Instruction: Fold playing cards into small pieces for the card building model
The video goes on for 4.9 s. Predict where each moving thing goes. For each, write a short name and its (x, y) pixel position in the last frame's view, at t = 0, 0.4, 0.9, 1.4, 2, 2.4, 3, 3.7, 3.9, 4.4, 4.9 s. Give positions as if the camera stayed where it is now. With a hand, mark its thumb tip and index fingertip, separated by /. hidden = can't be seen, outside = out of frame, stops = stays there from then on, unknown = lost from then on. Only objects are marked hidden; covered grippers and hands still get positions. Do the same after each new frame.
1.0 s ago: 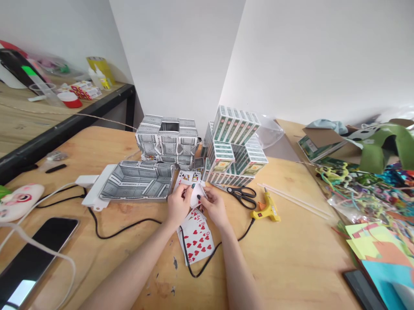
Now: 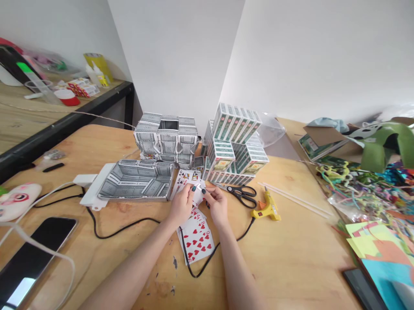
folded playing card with gray patterned back: (198, 193) (199, 192) (199, 192) (199, 193) (198, 194) (200, 194) (201, 191) (200, 194) (200, 194) (201, 198) (200, 203)
right hand: (205, 191)/(205, 192) (207, 191)/(204, 191) (204, 193)/(202, 193) (206, 194)/(203, 192) (204, 195)/(201, 191) (206, 196)/(203, 190) (209, 193)/(204, 190) (209, 191)/(205, 191) (208, 191)/(202, 190) (206, 193)/(199, 195) (203, 199)/(198, 199)

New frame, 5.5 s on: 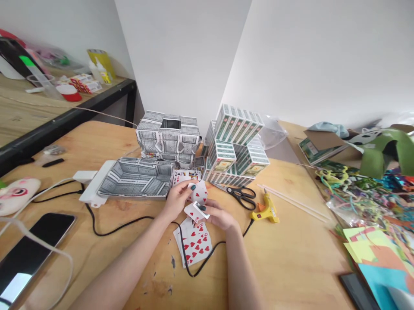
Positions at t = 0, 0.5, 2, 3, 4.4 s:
folded playing card with gray patterned back: (197, 211) (218, 203) (204, 190) (200, 191) (203, 194)
red hearts playing card: (197, 190) (196, 189) (183, 182) stops
left hand: (194, 188)/(197, 184) (192, 186)/(193, 180) (198, 200)/(202, 183) (197, 199)/(200, 184) (201, 201)/(204, 186)
right hand: (202, 209)/(195, 207) (227, 194)/(209, 202) (217, 189)/(214, 183) (206, 190)/(205, 182) (206, 194)/(208, 188)

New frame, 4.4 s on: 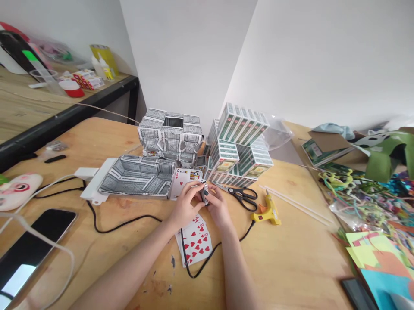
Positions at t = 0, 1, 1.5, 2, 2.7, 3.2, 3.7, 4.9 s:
left hand: (201, 201)/(206, 186) (204, 197)/(201, 197) (201, 199)/(202, 189) (200, 199)/(204, 182) (199, 199)/(205, 182) (200, 200)/(206, 184) (200, 202)/(206, 186) (198, 203)/(199, 186)
right hand: (207, 195)/(209, 188) (206, 199)/(216, 182) (215, 193)/(214, 182) (212, 190)/(206, 188) (212, 191)/(208, 190) (212, 192)/(211, 199) (212, 192)/(210, 202) (208, 198)/(209, 200)

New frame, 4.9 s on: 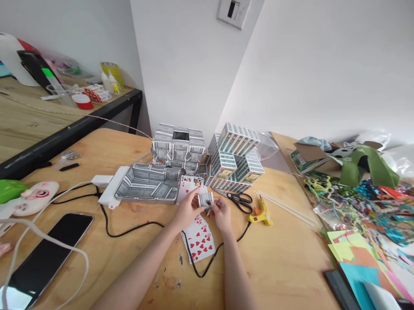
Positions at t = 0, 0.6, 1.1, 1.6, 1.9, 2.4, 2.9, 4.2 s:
folded playing card with gray patterned back: (206, 200) (205, 203) (210, 199) (213, 195) (213, 195) (213, 195) (213, 195) hidden
red hearts playing card: (191, 189) (191, 189) (197, 189) (198, 189) (199, 189) (201, 190) (202, 192) (211, 197)
left hand: (202, 206)/(203, 191) (198, 197)/(199, 198) (196, 198)/(198, 196) (193, 199)/(196, 187) (195, 201)/(198, 189) (195, 198)/(197, 186) (192, 196)/(194, 186) (201, 200)/(200, 200)
right hand: (211, 201)/(211, 203) (207, 203)/(209, 201) (215, 200)/(215, 196) (220, 201)/(225, 193) (220, 201)/(221, 196) (218, 200)/(217, 198) (218, 200)/(215, 200) (217, 197)/(211, 195)

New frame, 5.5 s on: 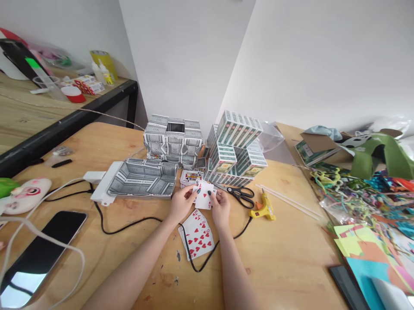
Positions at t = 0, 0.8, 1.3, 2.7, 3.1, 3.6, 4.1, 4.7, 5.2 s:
left hand: (197, 192)/(198, 187) (197, 193)/(199, 189) (197, 193)/(199, 190) (197, 192)/(199, 192) (199, 194)/(202, 193) (203, 196)/(205, 193) (205, 196)/(204, 193) (205, 196)/(202, 195) (202, 195)/(198, 198)
right hand: (211, 193)/(213, 193) (211, 194)/(211, 193) (211, 194)/(211, 193) (211, 196)/(210, 201) (213, 196)/(209, 198) stops

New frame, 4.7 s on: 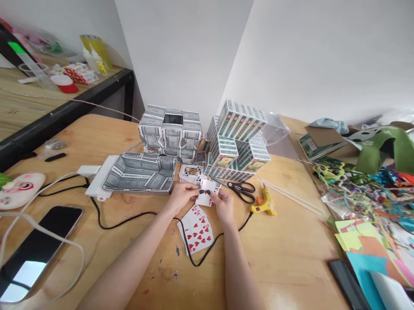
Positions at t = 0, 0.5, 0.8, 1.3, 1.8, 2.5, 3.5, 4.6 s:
red hearts playing card: (207, 192) (205, 192) (202, 191) (202, 192) (202, 192) (208, 189) (204, 190) (202, 185)
left hand: (204, 191)/(201, 190) (201, 190)/(197, 193) (197, 187)/(194, 194) (194, 186)/(192, 196) (197, 185)/(191, 196) (202, 192)/(194, 202) (199, 189)/(197, 193) (201, 199)/(202, 202)
right hand: (210, 192)/(207, 190) (209, 192)/(206, 191) (205, 193)/(203, 195) (204, 194)/(202, 195) (205, 193)/(204, 195) (212, 190)/(209, 188) (209, 190)/(212, 200) (215, 192)/(211, 192)

